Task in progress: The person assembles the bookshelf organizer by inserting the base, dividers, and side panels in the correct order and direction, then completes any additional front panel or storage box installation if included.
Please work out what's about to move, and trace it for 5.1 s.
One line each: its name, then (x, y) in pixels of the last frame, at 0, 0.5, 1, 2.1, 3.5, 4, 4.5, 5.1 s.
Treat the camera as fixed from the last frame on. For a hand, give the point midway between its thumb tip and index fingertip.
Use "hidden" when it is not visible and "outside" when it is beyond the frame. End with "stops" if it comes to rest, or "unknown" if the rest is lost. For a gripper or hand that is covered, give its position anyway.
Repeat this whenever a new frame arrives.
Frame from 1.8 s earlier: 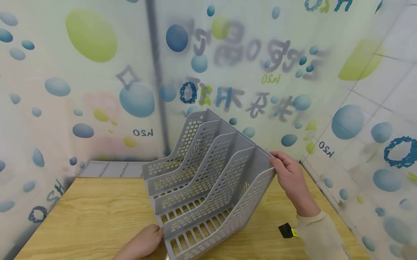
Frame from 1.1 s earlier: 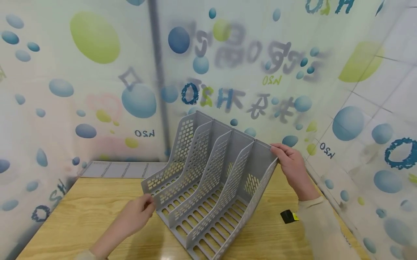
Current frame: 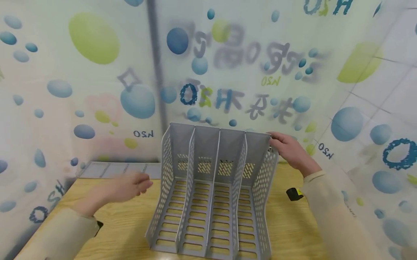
left hand: (147, 188) (169, 122) (173, 137) (172, 146) (174, 138) (193, 139) (193, 142) (198, 134)
right hand: (263, 136) (256, 134) (246, 137) (240, 140) (241, 142) (218, 139) stops

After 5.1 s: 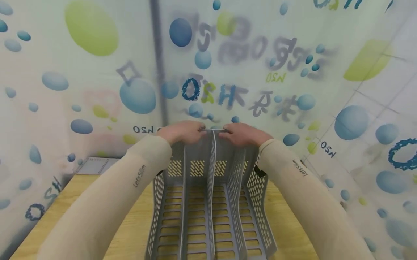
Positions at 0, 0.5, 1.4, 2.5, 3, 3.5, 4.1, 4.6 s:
gray slotted file organizer: (211, 190) (211, 191) (222, 187) (247, 187) (241, 187) (239, 187) (235, 192) (230, 194)
long gray front panel: (99, 166) (99, 166) (99, 166) (136, 172) (149, 191) (146, 193) (156, 205) (168, 187)
left hand: (201, 132) (159, 117) (139, 181) (158, 194) (141, 216) (141, 198) (147, 204) (158, 178)
right hand: (221, 136) (245, 133) (269, 141) (290, 160) (276, 163) (269, 148) (267, 162) (260, 154)

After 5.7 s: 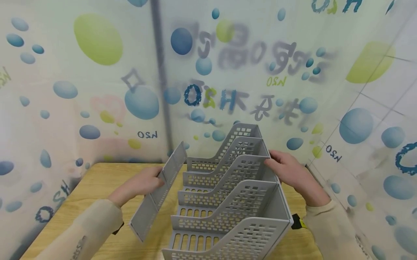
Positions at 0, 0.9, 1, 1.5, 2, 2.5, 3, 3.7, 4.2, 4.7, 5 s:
long gray front panel: (163, 188) (171, 189) (171, 189) (173, 189) (174, 190) (175, 190) (175, 190) (174, 193) (175, 196) stops
left hand: (159, 182) (169, 184) (169, 184) (170, 185) (171, 186) (172, 188) (173, 188) (185, 168) (187, 173) stops

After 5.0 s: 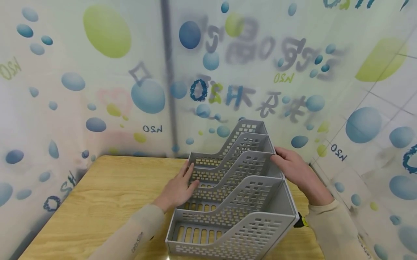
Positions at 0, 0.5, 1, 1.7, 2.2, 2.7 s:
gray slotted file organizer: (232, 193) (232, 193) (228, 186) (208, 175) (206, 166) (207, 163)
long gray front panel: (180, 193) (180, 193) (176, 196) (190, 224) (202, 213) (205, 208)
left hand: (192, 171) (191, 172) (175, 173) (173, 203) (184, 206) (187, 202)
right hand: (265, 150) (266, 154) (266, 146) (243, 195) (245, 182) (247, 180)

